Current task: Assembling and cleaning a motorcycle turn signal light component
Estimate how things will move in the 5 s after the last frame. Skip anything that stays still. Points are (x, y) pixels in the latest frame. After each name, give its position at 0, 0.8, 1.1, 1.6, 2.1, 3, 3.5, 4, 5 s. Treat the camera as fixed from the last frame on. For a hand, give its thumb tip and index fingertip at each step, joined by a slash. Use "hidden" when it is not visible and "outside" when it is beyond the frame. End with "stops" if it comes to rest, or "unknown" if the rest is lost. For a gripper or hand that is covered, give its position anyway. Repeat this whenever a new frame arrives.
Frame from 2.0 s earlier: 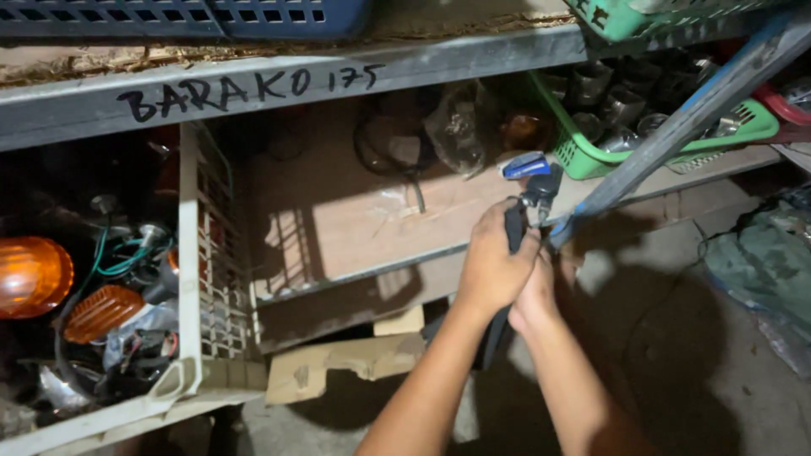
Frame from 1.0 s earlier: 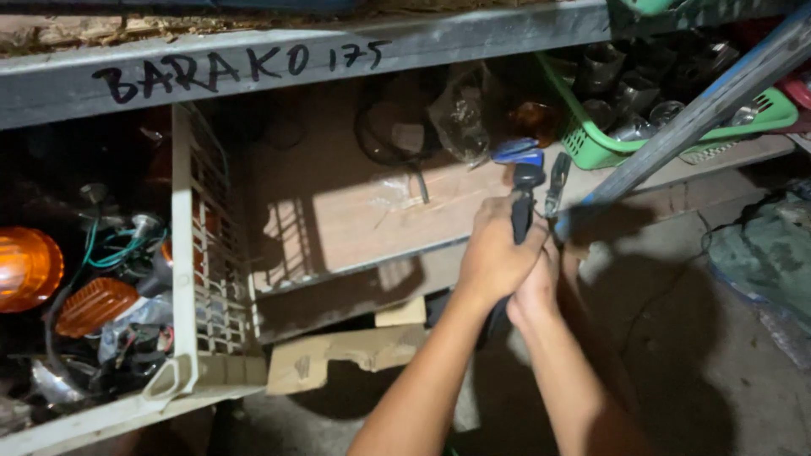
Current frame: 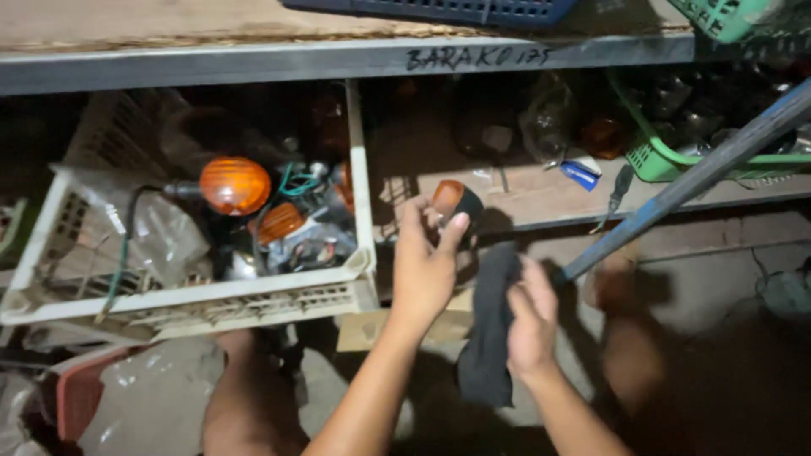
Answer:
small black turn signal with amber lens and green wire: (455, 203) hidden hidden (463, 276) (459, 271) (455, 279) (454, 293) (454, 297) (460, 303)
dark grey cloth: (490, 324) (461, 285) (462, 314) (471, 326) (471, 323) (476, 303) (473, 317) (479, 327) (476, 324)
left hand: (459, 224)/(443, 199) (448, 303)/(446, 274) (446, 305)/(449, 273) (450, 295)/(457, 256) (450, 296)/(448, 257) (447, 301)/(433, 246) (453, 318)/(453, 259) (454, 319)/(458, 267) (462, 319)/(467, 291)
right hand: (513, 295)/(509, 255) (478, 293)/(463, 259) (466, 300)/(473, 264) (497, 280)/(477, 276) (477, 301)/(474, 313) (510, 301)/(472, 293) (480, 295)/(473, 280) (478, 295)/(470, 286) (482, 291)/(466, 275)

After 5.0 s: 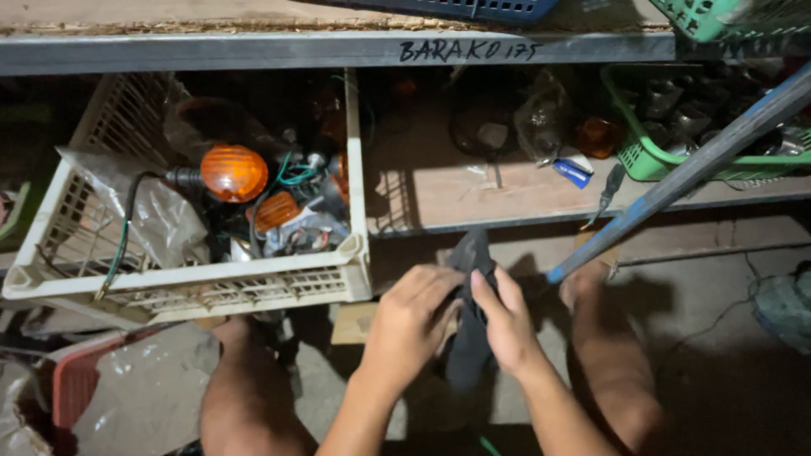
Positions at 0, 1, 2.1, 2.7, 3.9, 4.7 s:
small black turn signal with amber lens and green wire: (455, 291) (451, 285) (448, 268) (450, 267) (483, 270) (435, 275)
dark grey cloth: (471, 313) (468, 318) (471, 304) (486, 302) (490, 314) (498, 308)
left hand: (457, 307)/(461, 279) (449, 295)/(444, 256) (449, 279)/(452, 242) (465, 286)/(452, 247) (449, 282)/(452, 273) (442, 272)/(441, 256)
right hand: (477, 280)/(460, 264) (464, 294)/(457, 282) (464, 289)/(461, 266) (522, 258)/(488, 243) (495, 264)/(482, 262) (512, 247)/(524, 233)

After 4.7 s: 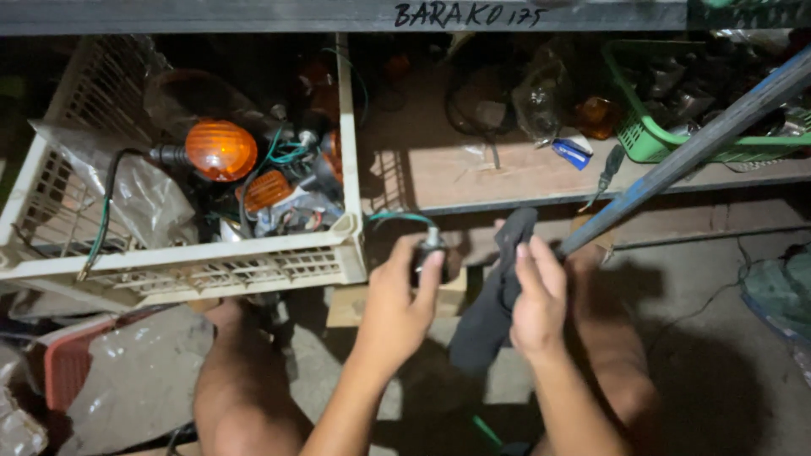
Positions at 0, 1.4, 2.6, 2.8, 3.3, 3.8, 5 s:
small black turn signal with amber lens and green wire: (430, 262) (434, 282) (424, 290) (432, 299) (436, 296) (428, 291) (420, 292)
dark grey cloth: (493, 296) (463, 310) (466, 320) (474, 317) (477, 312) (467, 316) (487, 296)
left hand: (437, 260)/(436, 243) (451, 285)/(454, 281) (448, 286)/(450, 282) (455, 298)/(449, 300) (456, 300)/(455, 296) (453, 291)/(446, 288) (445, 294)/(443, 282)
right hand: (509, 235)/(521, 221) (471, 267)/(459, 261) (464, 273)/(455, 263) (482, 262)/(466, 253) (515, 240)/(498, 245) (485, 265)/(473, 260) (507, 249)/(495, 247)

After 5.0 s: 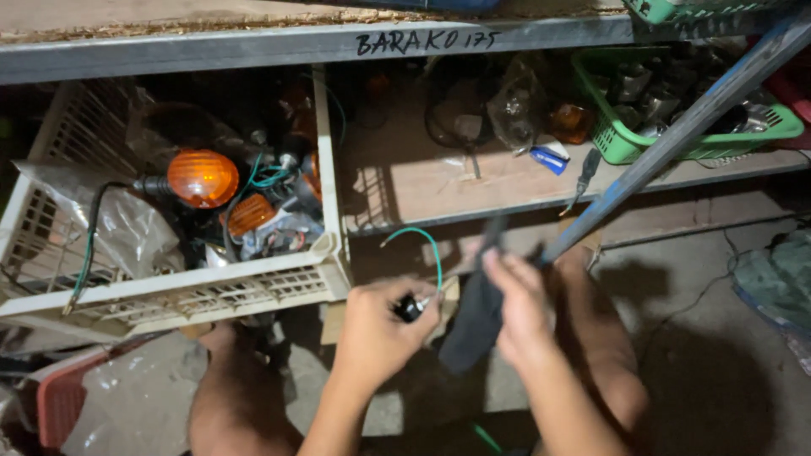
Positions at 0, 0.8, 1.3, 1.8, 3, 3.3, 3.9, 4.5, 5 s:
small black turn signal with amber lens and green wire: (408, 307) (413, 308) (407, 298) (416, 304) (406, 290) (420, 287) (431, 286) (422, 304) (408, 311)
dark grey cloth: (476, 307) (463, 334) (477, 307) (447, 330) (438, 338) (457, 307) (458, 318) (460, 305) (452, 316)
left hand: (432, 307)/(430, 295) (437, 308)/(437, 298) (432, 292)/(432, 282) (434, 304)/(436, 295) (419, 272)/(417, 272) (433, 285)/(431, 269) (451, 301)/(437, 266) (407, 263)/(434, 279) (355, 258)/(427, 311)
right hand: (493, 259)/(482, 257) (457, 286)/(451, 285) (495, 265)/(491, 263) (452, 283)/(452, 274) (444, 295)/(434, 279) (464, 286)/(461, 276) (474, 268)/(468, 277) (448, 283)/(453, 287) (444, 307)/(442, 286)

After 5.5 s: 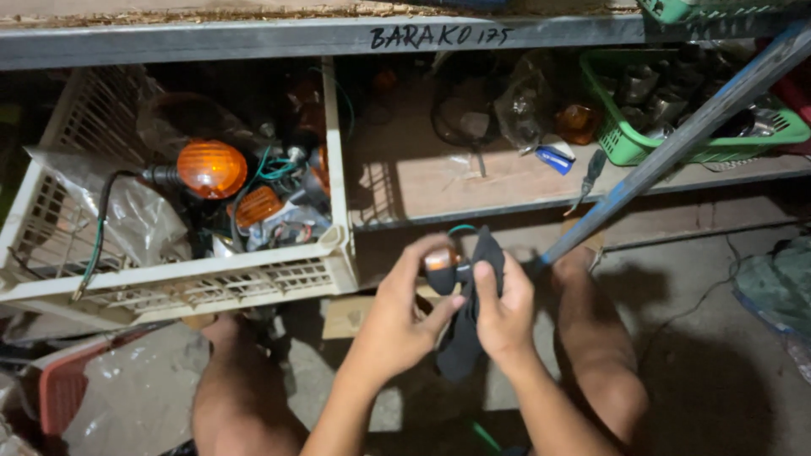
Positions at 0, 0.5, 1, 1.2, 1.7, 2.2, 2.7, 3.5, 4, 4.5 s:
small black turn signal with amber lens and green wire: (440, 270) (439, 282) (446, 278) (446, 281) (440, 284) (415, 291) (429, 301) (433, 320) (413, 290) (421, 296)
dark grey cloth: (468, 312) (464, 317) (477, 318) (474, 321) (471, 317) (486, 314) (448, 349) (493, 297) (448, 339) (456, 337)
left hand: (453, 308)/(446, 241) (430, 277)/(430, 299) (454, 313)/(454, 250) (451, 318)/(454, 251) (451, 313)/(449, 258) (433, 302)/(435, 271) (459, 310)/(449, 283) (452, 328)/(448, 321) (427, 282)/(429, 285) (439, 293)/(427, 296)
right hand: (481, 269)/(473, 260) (471, 279)/(464, 254) (482, 261)/(466, 266) (486, 264)/(477, 289) (486, 268)/(475, 289) (526, 247)/(503, 235) (464, 271)/(454, 292) (529, 233)/(517, 238) (445, 277)/(446, 268) (458, 283)/(455, 266)

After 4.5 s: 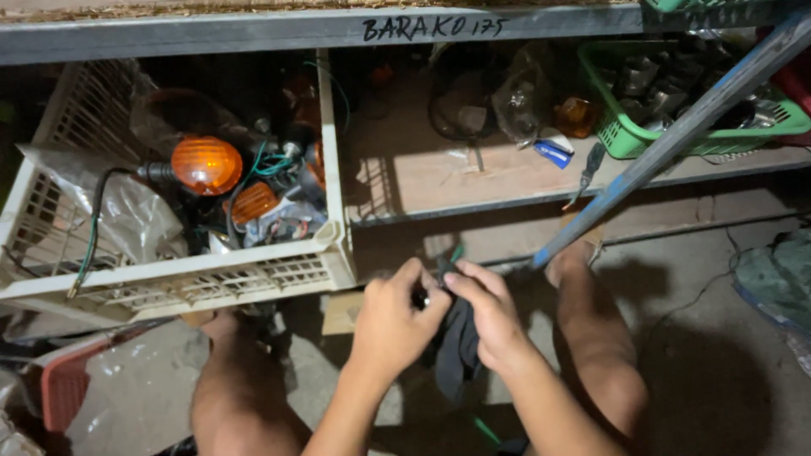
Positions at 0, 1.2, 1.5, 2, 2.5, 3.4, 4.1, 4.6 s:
small black turn signal with amber lens and green wire: (419, 296) (424, 303) (418, 302) (422, 298) (423, 296) (416, 285) (412, 280) (409, 283)
dark grey cloth: (455, 337) (450, 334) (476, 305) (449, 337) (464, 319) (453, 324) (447, 271) (435, 303)
left hand: (437, 294)/(425, 297) (450, 302)/(438, 307) (443, 298)/(431, 306) (446, 287)/(439, 296) (444, 289)/(444, 285) (435, 279)/(434, 270) (430, 275)/(428, 268) (430, 273)/(430, 267)
right hand: (457, 283)/(454, 265) (456, 253)/(472, 251) (496, 236)/(493, 250) (455, 266)/(443, 255) (482, 260)/(466, 250) (479, 269)/(444, 263) (454, 278)/(449, 255) (454, 274)/(427, 261)

